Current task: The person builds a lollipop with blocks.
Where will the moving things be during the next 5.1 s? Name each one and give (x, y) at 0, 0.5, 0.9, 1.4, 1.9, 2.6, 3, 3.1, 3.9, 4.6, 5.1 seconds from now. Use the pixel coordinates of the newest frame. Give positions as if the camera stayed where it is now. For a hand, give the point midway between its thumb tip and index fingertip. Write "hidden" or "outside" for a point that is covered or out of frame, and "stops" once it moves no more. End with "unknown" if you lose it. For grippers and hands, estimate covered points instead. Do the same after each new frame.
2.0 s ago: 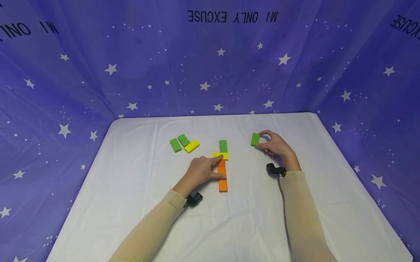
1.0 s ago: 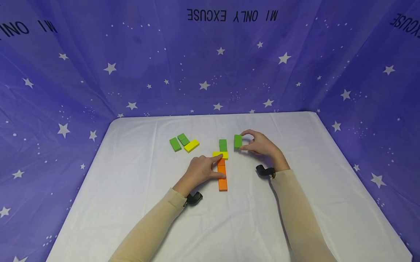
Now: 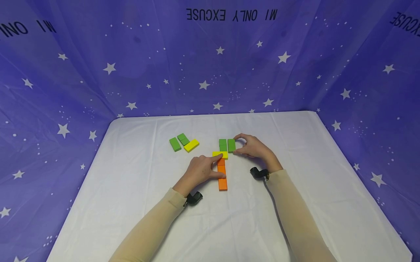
left hand: (224, 167) (224, 167) (224, 167) (224, 167) (224, 166) (223, 167) (223, 166) (222, 163) (193, 141) (182, 141) (180, 141)
right hand: (233, 146) (231, 146) (231, 146) (232, 144) (226, 151) (221, 159) stops

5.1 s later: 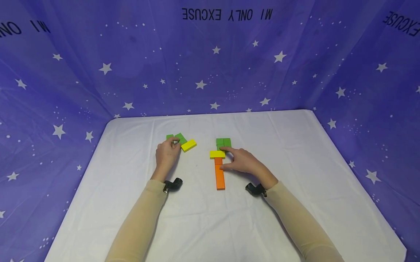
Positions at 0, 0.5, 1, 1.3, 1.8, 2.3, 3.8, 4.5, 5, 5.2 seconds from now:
small green square block: (182, 140) (183, 141) (182, 140) (182, 138) (193, 137) (205, 145) (211, 146) stops
left hand: (177, 141) (179, 142) (177, 142) (178, 140) (189, 140) (201, 147) (206, 146) stops

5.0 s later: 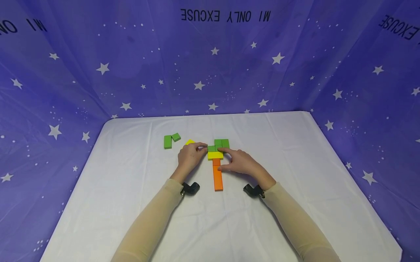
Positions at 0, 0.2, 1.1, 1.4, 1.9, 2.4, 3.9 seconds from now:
small green square block: (176, 137) (176, 137) (176, 137) (176, 137) (176, 137) (177, 137) (205, 138)
left hand: (206, 148) (206, 148) (189, 135) (181, 134) (173, 135) (171, 138) (202, 140)

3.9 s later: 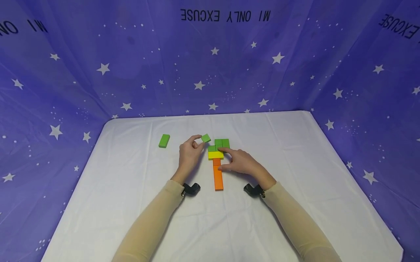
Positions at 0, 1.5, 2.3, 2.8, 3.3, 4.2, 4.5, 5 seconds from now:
left hand: (202, 140) (205, 142) (205, 143) (206, 144) (203, 142) (175, 130) (163, 131) (160, 136)

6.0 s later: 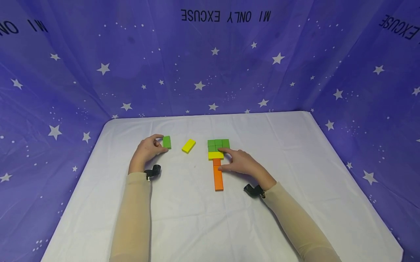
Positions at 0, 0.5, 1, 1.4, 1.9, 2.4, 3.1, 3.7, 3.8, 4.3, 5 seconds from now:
green rectangular block: (167, 142) (170, 135) (181, 132) (194, 135) (206, 142) (204, 144) stops
left hand: (163, 143) (167, 137) (178, 134) (192, 137) (204, 143) (201, 145) stops
right hand: (217, 160) (217, 159) (217, 160) (217, 160) (217, 159) (217, 160) (217, 160) (217, 159) (217, 159) (221, 153) (224, 150)

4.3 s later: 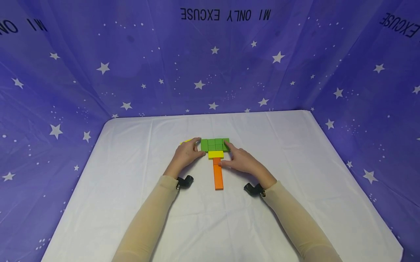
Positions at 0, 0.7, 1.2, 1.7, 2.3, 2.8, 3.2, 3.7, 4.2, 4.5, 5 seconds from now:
yellow rectangular block: (184, 143) (184, 143) (184, 143) (184, 143) (184, 143) (188, 144) (188, 144) (187, 141) (191, 134) (199, 133) (206, 132)
left hand: (202, 146) (202, 146) (202, 146) (202, 145) (190, 141) (183, 145) (181, 147) (180, 143) (184, 137) (191, 135) (199, 133)

